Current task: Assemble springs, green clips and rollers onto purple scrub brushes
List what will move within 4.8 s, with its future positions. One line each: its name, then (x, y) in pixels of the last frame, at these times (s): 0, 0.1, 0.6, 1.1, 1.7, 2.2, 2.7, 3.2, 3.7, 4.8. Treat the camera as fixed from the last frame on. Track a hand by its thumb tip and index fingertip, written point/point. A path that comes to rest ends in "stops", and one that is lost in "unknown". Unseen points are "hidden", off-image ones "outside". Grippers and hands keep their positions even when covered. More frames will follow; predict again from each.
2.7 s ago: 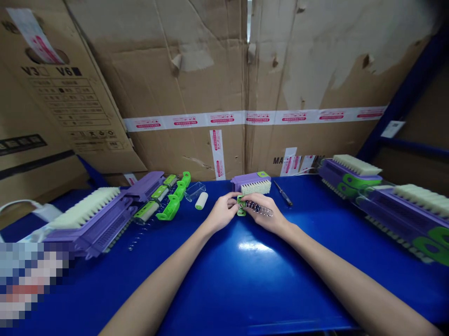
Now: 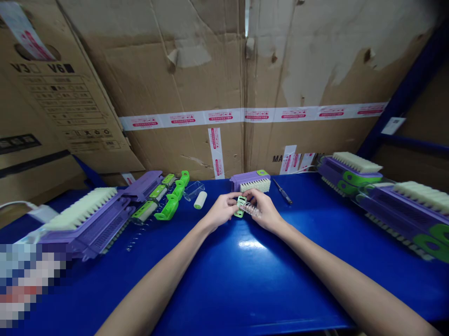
small green plastic clip: (240, 206) (241, 206) (242, 205) (241, 202) (240, 195) (242, 195) (240, 198) (237, 199) stops
metal coil spring: (250, 210) (254, 225) (255, 207) (261, 206) (267, 195) (268, 192) (265, 190) (262, 193) (264, 192) (262, 198)
left hand: (244, 207)/(245, 194) (244, 210)/(246, 195) (243, 209)/(243, 193) (243, 202)/(242, 191) (242, 197)/(240, 185) (244, 203)/(245, 190) (243, 199)/(239, 188) (237, 199)/(233, 192) (244, 199)/(240, 190) (238, 202)/(239, 191)
right hand: (242, 206)/(242, 198) (243, 206)/(243, 199) (244, 206)/(243, 197) (243, 207)/(239, 199) (243, 196)/(245, 191) (244, 195)/(247, 194) (246, 196)/(249, 189) (242, 202)/(245, 194) (245, 203)/(247, 192) (241, 205)/(243, 197)

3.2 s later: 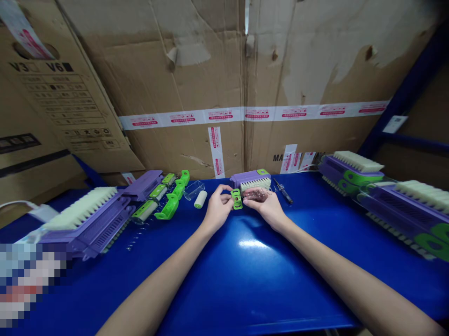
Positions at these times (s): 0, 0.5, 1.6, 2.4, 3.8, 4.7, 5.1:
metal coil spring: (262, 192) (265, 192) (262, 197) (263, 199) (259, 203) (262, 207) (263, 204)
left hand: (237, 199)/(233, 191) (244, 199)/(240, 190) (238, 202)/(239, 191) (240, 199)/(237, 192) (238, 203)/(238, 194) (243, 200)/(241, 192) (245, 205)/(244, 193)

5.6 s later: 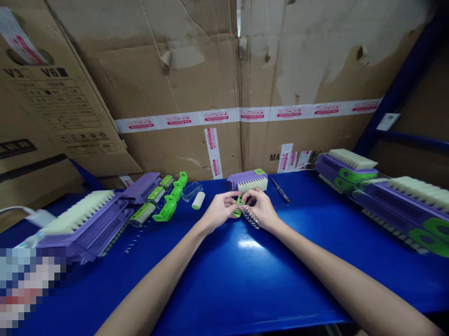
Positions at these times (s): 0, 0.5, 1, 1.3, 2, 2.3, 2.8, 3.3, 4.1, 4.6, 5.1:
small green plastic clip: (239, 206) (238, 209) (238, 208) (240, 210) (234, 207) (232, 209) (234, 207) (235, 206) (237, 207) (228, 194) (198, 185)
metal coil spring: (250, 217) (254, 213) (250, 202) (248, 208) (238, 195) (238, 196) (240, 190) (234, 235) (234, 207) (246, 191) (217, 188)
left hand: (243, 207)/(243, 195) (243, 212)/(242, 198) (243, 222)/(243, 195) (245, 224)/(244, 200) (245, 215)/(233, 206) (242, 213)/(229, 208) (240, 216)/(227, 206) (232, 215)/(225, 200) (237, 213)/(238, 206) (233, 197)/(229, 194) (204, 184)/(199, 183)
right hand: (236, 204)/(242, 203) (238, 208)/(241, 207) (239, 209)/(240, 203) (240, 207)/(241, 203) (238, 210)/(235, 199) (238, 209)/(235, 199) (241, 206)/(237, 196) (240, 211)/(233, 200) (242, 202)/(240, 196) (244, 194)/(241, 193) (255, 186)/(251, 186)

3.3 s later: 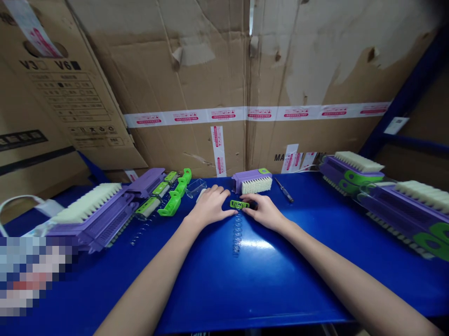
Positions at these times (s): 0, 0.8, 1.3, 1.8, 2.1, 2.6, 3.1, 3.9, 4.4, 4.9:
small green plastic clip: (239, 204) (241, 205) (233, 191) (204, 182) (204, 180) (216, 185) (219, 188) (220, 188) (224, 190) (224, 191)
metal coil spring: (237, 232) (238, 205) (251, 189) (222, 185) (222, 183) (228, 187) (230, 189) (230, 190) (229, 191) hidden
purple scrub brush: (252, 181) (252, 181) (252, 181) (252, 181) (252, 181) (252, 181) (253, 181) (254, 181) (247, 183) (246, 189)
left hand: (236, 213)/(229, 198) (241, 211)/(242, 204) (238, 195)/(235, 192) (210, 180)/(205, 180) (212, 180)/(206, 179) (222, 189)/(216, 183) (226, 193)/(220, 189) (226, 193)/(222, 189) (232, 194)/(224, 189) (229, 198)/(225, 188)
right hand: (244, 209)/(237, 199) (246, 200)/(244, 194) (249, 193)/(246, 192) (260, 185)/(256, 184) (263, 184)/(259, 183) (268, 182)/(265, 177) (263, 184)/(268, 170) (264, 180)/(267, 172) (261, 184)/(259, 183) (266, 179)/(266, 179)

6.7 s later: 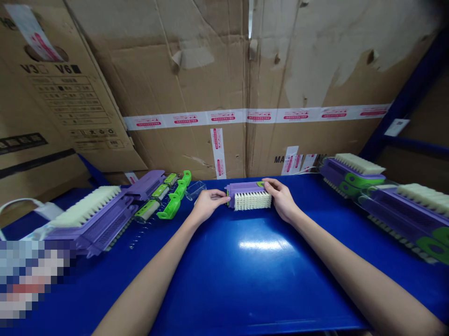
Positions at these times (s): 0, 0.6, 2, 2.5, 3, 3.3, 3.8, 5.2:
white roller with green end: (199, 198) (199, 198) (199, 198) (199, 198) (199, 198) (199, 198) hidden (220, 193)
left hand: (231, 199)/(228, 197) (229, 197)/(231, 198) (229, 199)/(229, 198) (231, 201)/(229, 192) (232, 202)/(229, 193) (235, 203)/(227, 192) (229, 200)/(227, 196) (223, 191)/(222, 185)

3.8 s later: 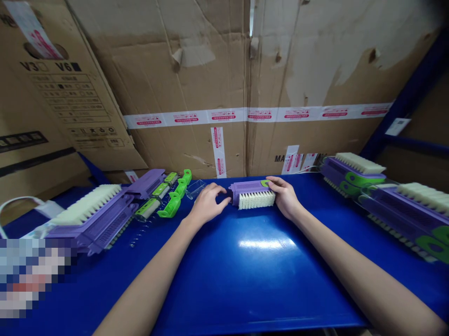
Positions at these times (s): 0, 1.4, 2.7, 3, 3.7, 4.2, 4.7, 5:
left hand: (230, 198)/(228, 194) (224, 190)/(222, 184) (227, 198)/(224, 189) (228, 197)/(226, 191) (227, 194)/(225, 197) (228, 188)/(227, 182) (221, 179)/(231, 189) (221, 181)/(231, 190)

